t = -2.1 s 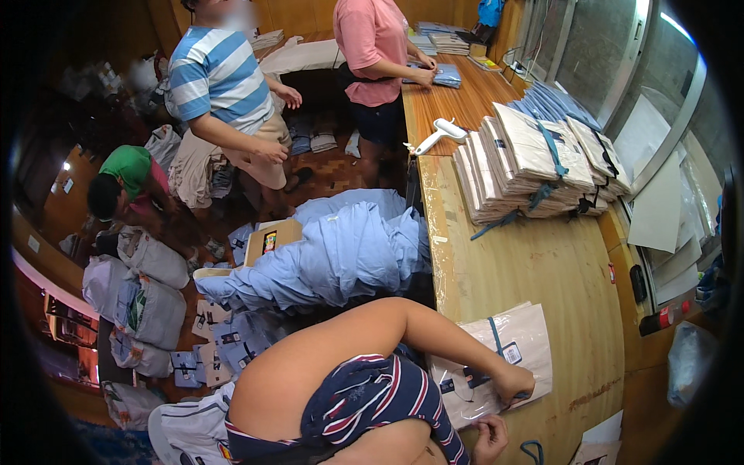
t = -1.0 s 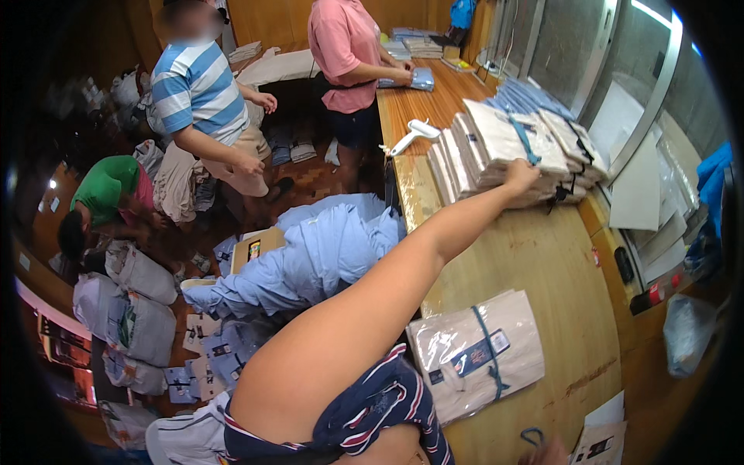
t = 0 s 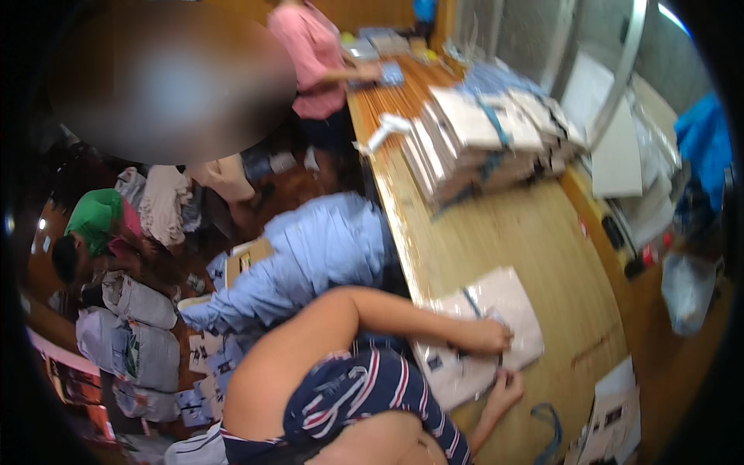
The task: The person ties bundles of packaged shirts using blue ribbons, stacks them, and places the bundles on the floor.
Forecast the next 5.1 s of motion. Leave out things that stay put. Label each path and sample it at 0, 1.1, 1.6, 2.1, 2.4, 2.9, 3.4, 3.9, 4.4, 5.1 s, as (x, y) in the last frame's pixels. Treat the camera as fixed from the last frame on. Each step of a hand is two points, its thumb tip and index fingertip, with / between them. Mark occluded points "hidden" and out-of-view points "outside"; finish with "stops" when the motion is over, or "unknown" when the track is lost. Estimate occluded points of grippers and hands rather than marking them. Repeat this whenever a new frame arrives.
cream shirt bundle with thin blue ribbon: (479, 335) (475, 337) (481, 334) (480, 330) (483, 329) (480, 330) (485, 333) (487, 335) (508, 288) (489, 120)
thin blue ribbon: (479, 312) (503, 369) (513, 368) (505, 352) (505, 362) (501, 355) (486, 367) (508, 359) (526, 296) (503, 124)
left hand: (495, 355)/(495, 347) (491, 368)/(498, 360) (508, 368)/(513, 362) (510, 341)/(510, 339) (498, 356)/(501, 352) (496, 352)/(496, 351) (497, 361)/(503, 361) (489, 359)/(492, 355) (470, 270)/(483, 245) (448, 101)/(431, 85)
right hand: (498, 375)/(502, 374) (489, 364)/(482, 378) (498, 384)/(502, 382) (499, 395)/(498, 393) (515, 347)/(507, 355) (497, 380)/(497, 377) (505, 364)/(507, 354) (516, 375)/(520, 372) (529, 332)/(539, 324) (510, 129)/(518, 140)

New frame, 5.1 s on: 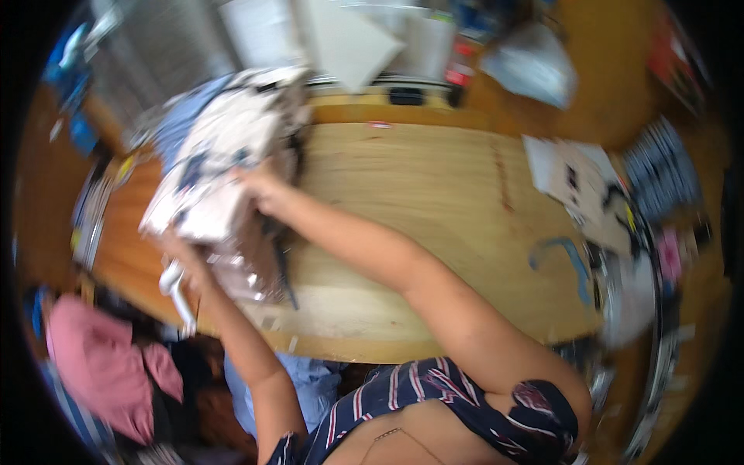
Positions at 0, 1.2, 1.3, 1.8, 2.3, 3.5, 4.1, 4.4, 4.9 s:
flat packaged cream shirt: (575, 180) (544, 194) (505, 236) (442, 297) (445, 311) (446, 308) (441, 310) (423, 324) (436, 313)
thin blue ribbon: (564, 246) (564, 246) (564, 246) (547, 244) (523, 275) (396, 320) (406, 310) (432, 320) (495, 296)
left hand: (168, 219)/(145, 226) (348, 263)/(347, 241) (393, 273)/(401, 256) (443, 307)/(417, 283) (486, 293)/(482, 272) (367, 327)/(359, 336) (353, 288)/(349, 263) (463, 311)/(463, 297) (452, 304)/(458, 304)
right hand: (230, 169)/(247, 160) (526, 209)/(525, 210) (500, 276)/(496, 274) (537, 258)/(537, 251) (514, 268)/(516, 264) (508, 295)/(502, 301) (475, 293)/(476, 295) (470, 308)/(465, 306) (470, 295)/(463, 292)

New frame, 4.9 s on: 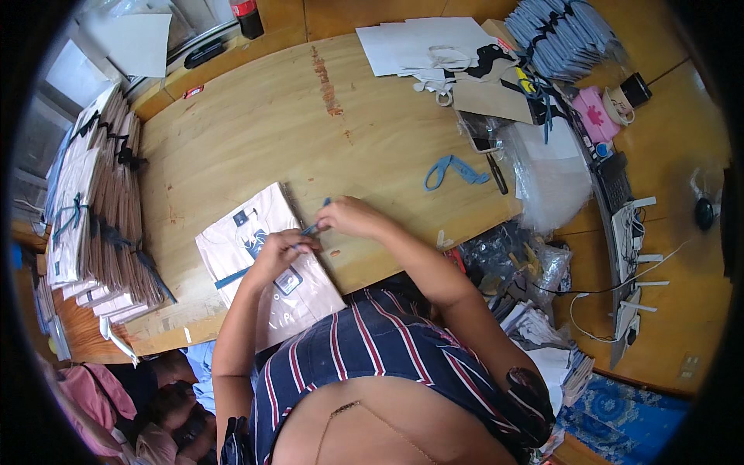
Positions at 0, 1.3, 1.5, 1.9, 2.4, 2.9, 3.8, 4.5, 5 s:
cream shirt bundle with thin blue ribbon: (72, 221) (72, 221) (72, 221) (72, 221) (72, 221) (72, 221) (72, 221) (118, 201) (227, 221)
thin blue ribbon: (72, 213) (72, 213) (72, 213) (72, 213) (72, 213) (72, 213) (72, 213) (126, 169) (239, 201)
flat packaged cream shirt: (267, 265) (272, 272) (276, 268) (280, 266) (284, 271) (282, 271) (233, 227) (216, 252) hidden
thin blue ribbon: (305, 232) (321, 242) (254, 262) (304, 245) (310, 250) (321, 257) (231, 214) (232, 228) hidden
cream shirt bundle with wide blue ribbon: (99, 250) (99, 250) (99, 250) (99, 250) (99, 250) (99, 250) (99, 250) (99, 250) (87, 232)
left hand: (301, 244)/(310, 242) (319, 235)/(311, 235) (321, 243)/(319, 237) (324, 242)/(319, 243) (327, 259)/(318, 255) (318, 247)/(319, 239) (71, 309)/(66, 313) (45, 276)/(50, 278) (67, 227)/(67, 220)
right hand: (323, 226)/(317, 224) (344, 234)/(349, 234) (318, 238)/(326, 243) (337, 235)/(333, 231) (342, 259)/(342, 257) (332, 233)/(325, 233) (263, 186)/(265, 155) (163, 159)/(161, 154) (272, 198)/(271, 181)

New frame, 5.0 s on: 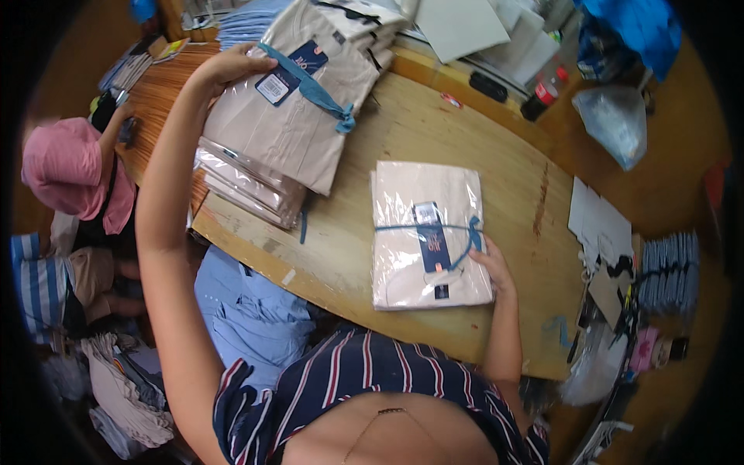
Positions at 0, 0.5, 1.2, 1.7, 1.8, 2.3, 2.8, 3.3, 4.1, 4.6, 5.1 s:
cream shirt bundle with thin blue ribbon: (430, 236) (427, 301) (489, 204) hidden hidden hidden hidden hidden hidden hidden hidden
cream shirt bundle with wide blue ribbon: (296, 93) (427, 225) (486, 253) (406, 349) (381, 385) (385, 375) (372, 310) (406, 272) (440, 263) (443, 252) (453, 254)
left hand: (284, 62)/(279, 55) (390, 217)/(370, 207) (445, 303)/(429, 246) (402, 418)/(341, 386) (378, 439)/(328, 414) (379, 400)/(362, 400) (356, 326)/(347, 326) (389, 271)/(379, 267) (386, 272)/(381, 258) (328, 309)/(321, 303) (328, 302)/(322, 297)
right hand: (471, 253)/(471, 237) (513, 233)/(497, 232) (499, 286)/(511, 254) (455, 368)/(452, 358) (425, 396)/(415, 377) (390, 365)/(390, 355) (376, 299)/(379, 299) (418, 278)/(416, 278) (424, 274)/(425, 269) (414, 253)/(415, 245) (410, 287)/(406, 280)

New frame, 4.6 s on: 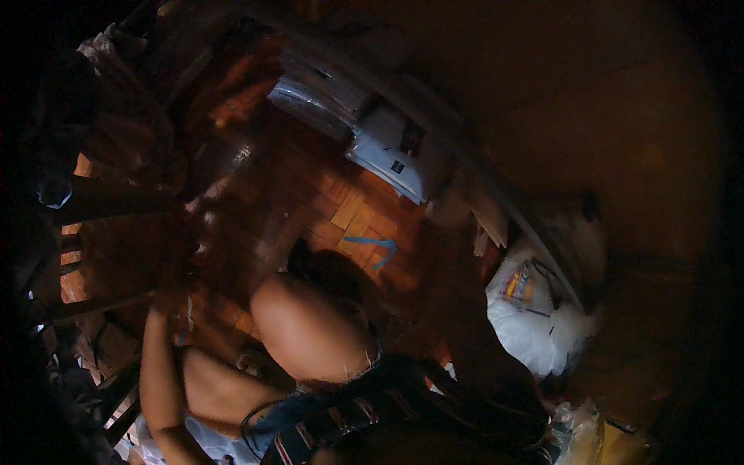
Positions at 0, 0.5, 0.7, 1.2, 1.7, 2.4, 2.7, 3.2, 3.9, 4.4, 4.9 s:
left hand: (193, 249)/(186, 226) (202, 231)/(195, 212) (229, 222)/(222, 205) (300, 383)/(287, 345) unknown
right hand: (433, 186)/(437, 173) (395, 253)/(390, 237) (384, 236)/(377, 218) unknown

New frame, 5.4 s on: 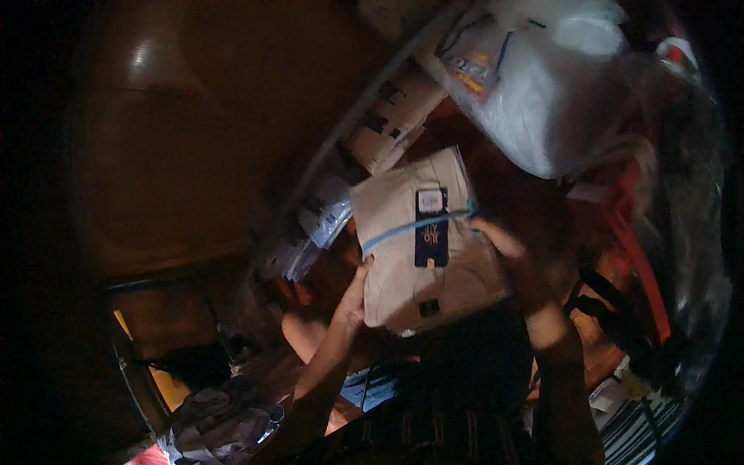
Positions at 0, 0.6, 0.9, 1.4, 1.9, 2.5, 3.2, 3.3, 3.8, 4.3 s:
thick stack of tied cream shirts: (428, 241) (412, 143) (411, 131) (411, 131) (411, 131) (411, 131) hidden hidden hidden hidden
left hand: (369, 254)/(395, 257) (351, 169)/(361, 167) (366, 286)/(369, 281) (299, 330)/(294, 323) (290, 343)/(278, 336) (106, 425)/(95, 426) (146, 444)/(124, 433) (153, 452)/(127, 435) (149, 446)/(138, 436) (112, 416)/(105, 405)
right hand: (469, 221)/(458, 217) (466, 128)/(468, 116) (462, 178)/(463, 166) (457, 270)/(457, 265) (473, 268)/(470, 257) unknown

